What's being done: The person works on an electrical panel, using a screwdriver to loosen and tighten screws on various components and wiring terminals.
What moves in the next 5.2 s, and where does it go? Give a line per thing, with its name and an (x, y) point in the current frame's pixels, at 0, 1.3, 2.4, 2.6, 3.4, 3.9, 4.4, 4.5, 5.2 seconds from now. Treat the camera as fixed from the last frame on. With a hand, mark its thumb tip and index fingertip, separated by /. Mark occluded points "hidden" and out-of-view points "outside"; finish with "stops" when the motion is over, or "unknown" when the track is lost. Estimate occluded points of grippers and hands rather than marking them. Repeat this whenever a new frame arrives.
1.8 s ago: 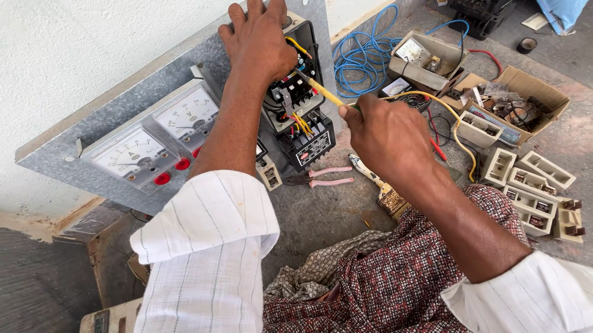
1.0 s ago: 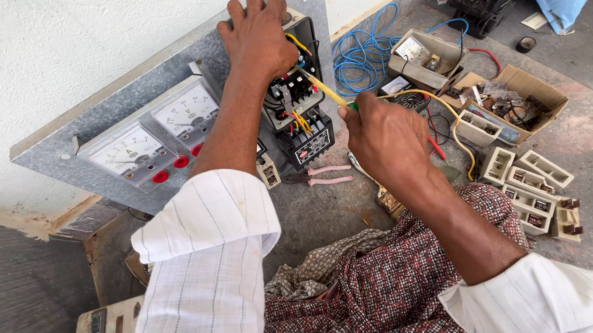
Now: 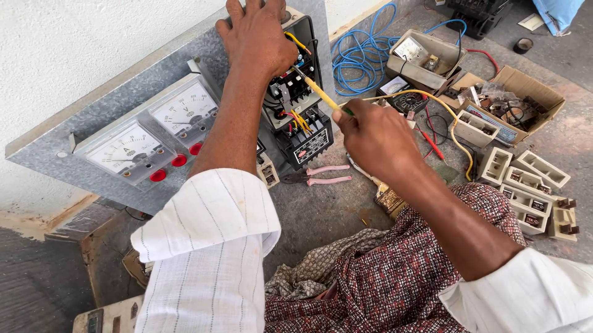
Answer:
left hand: (276, 53)/(283, 7) (269, 53)/(281, 5) (274, 53)/(282, 11) (274, 54)/(283, 14) (275, 51)/(283, 22) (273, 54)/(292, 16) (289, 46)/(300, 43) (291, 44)/(299, 40) (297, 45)/(301, 35)
right hand: (339, 113)/(349, 121) (345, 103)/(341, 128) (337, 114)/(344, 104) (337, 115)/(344, 104) (343, 104)/(338, 121) (344, 105)/(332, 124) (343, 106)/(331, 128) (344, 107)/(332, 130) (344, 111)/(333, 134)

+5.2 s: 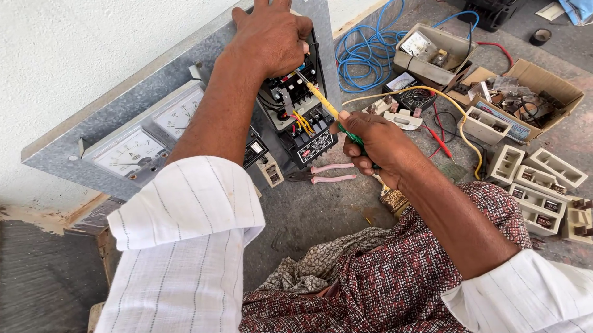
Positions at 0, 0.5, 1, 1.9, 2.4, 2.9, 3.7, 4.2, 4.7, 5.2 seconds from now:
yellow and green screwdriver: (335, 114) (335, 113) (336, 111) (335, 110) (338, 109) (338, 110) (345, 98) (346, 94) (349, 89) (350, 88)
left hand: (301, 48)/(305, 38) (284, 53)/(295, 44) (281, 53)/(295, 44) (282, 48)/(301, 40) (286, 47)/(291, 32) (283, 49)/(300, 35) (284, 49)/(300, 41) stops
right hand: (347, 113)/(336, 136) (348, 113)/(337, 136) (348, 111)/(337, 134) (347, 110)/(335, 133) (346, 109)/(337, 132) (348, 111)/(338, 133) (354, 104)/(348, 122) (348, 102)/(354, 105) (351, 96)/(358, 90) (352, 96)/(360, 93)

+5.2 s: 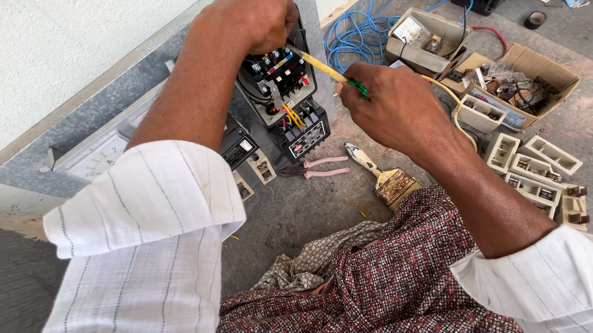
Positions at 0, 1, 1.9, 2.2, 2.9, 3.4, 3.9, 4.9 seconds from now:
yellow and green screwdriver: (341, 80) (346, 82) (348, 99) (345, 99) (345, 97) (343, 101) (340, 102) (344, 96)
left hand: (272, 34)/(292, 29) (279, 41)/(297, 34) (302, 35)/(302, 31) (290, 34)/(300, 26) (291, 37)/(296, 29) (285, 39)/(297, 31) (285, 36)/(299, 27) (282, 43)/(299, 27)
right hand: (343, 88)/(351, 84) (345, 93)/(358, 87) (348, 111)/(358, 104) (347, 109)/(355, 105) (346, 108)/(354, 102) (346, 112)/(353, 111) (342, 108)/(348, 112) (346, 111)/(366, 100)

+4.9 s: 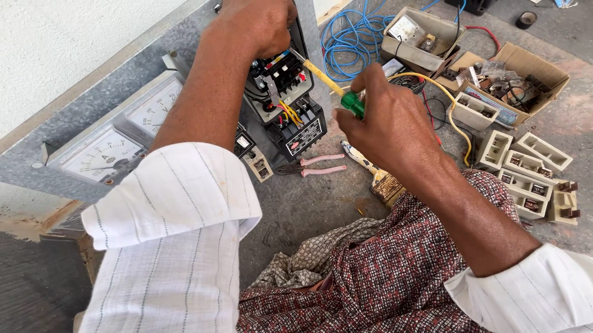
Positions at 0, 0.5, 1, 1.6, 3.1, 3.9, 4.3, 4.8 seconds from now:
left hand: (274, 37)/(292, 21) (273, 36)/(291, 21) (276, 30)/(291, 20) (275, 34)/(291, 23) (272, 39)/(292, 26) (272, 41)/(289, 31) stops
right hand: (340, 105)/(360, 93) (343, 98)/(368, 98) (346, 106)/(365, 112) (341, 97)/(367, 102) (347, 93)/(369, 103) (340, 103)/(361, 96) (344, 98)/(345, 111) (345, 92)/(339, 114)

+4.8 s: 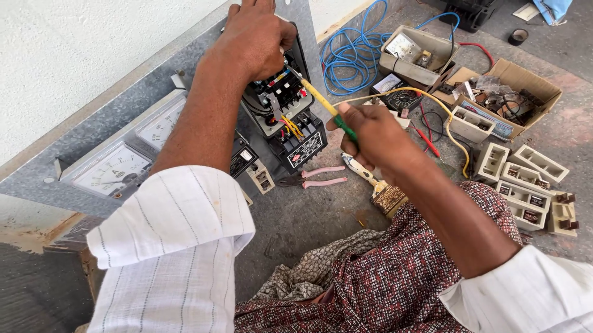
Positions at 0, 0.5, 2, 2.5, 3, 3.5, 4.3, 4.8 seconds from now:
yellow and green screwdriver: (332, 111) (339, 101) (339, 96) (337, 98) (335, 100) (335, 97) (328, 107) (333, 97)
left hand: (268, 57)/(283, 51) (271, 48)/(289, 5) (254, 56)/(266, 14) (257, 54)/(266, 13) (259, 56)/(266, 14) (255, 56)/(264, 11) (288, 81)/(263, 8) (289, 77)/(263, 9)
right hand: (340, 107)/(334, 127) (341, 116)/(358, 109) (349, 90)/(342, 120) (339, 111)/(362, 109) (340, 106)/(351, 116) (341, 91)/(336, 110) (336, 101)/(329, 120) (336, 108)/(340, 93)

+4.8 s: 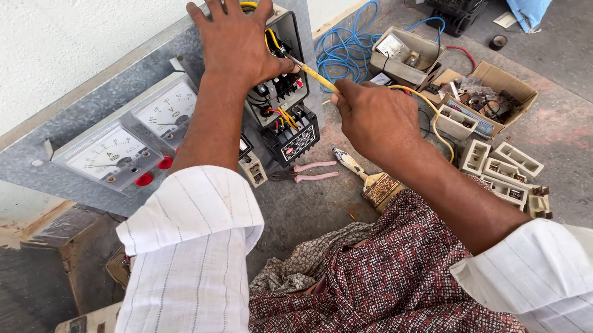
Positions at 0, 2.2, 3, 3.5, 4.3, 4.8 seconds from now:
yellow and green screwdriver: (334, 90) (319, 93) (308, 88) (303, 83) (297, 79) (292, 76)
metal electrical panel with meters: (182, 121) hidden (157, 73) (154, 72) (147, 70) (154, 75)
right hand: (336, 100)/(339, 85) (327, 102)/(320, 119) (306, 100)/(311, 113) (299, 95)/(309, 108) (292, 90)/(300, 100) (302, 88)/(296, 83)

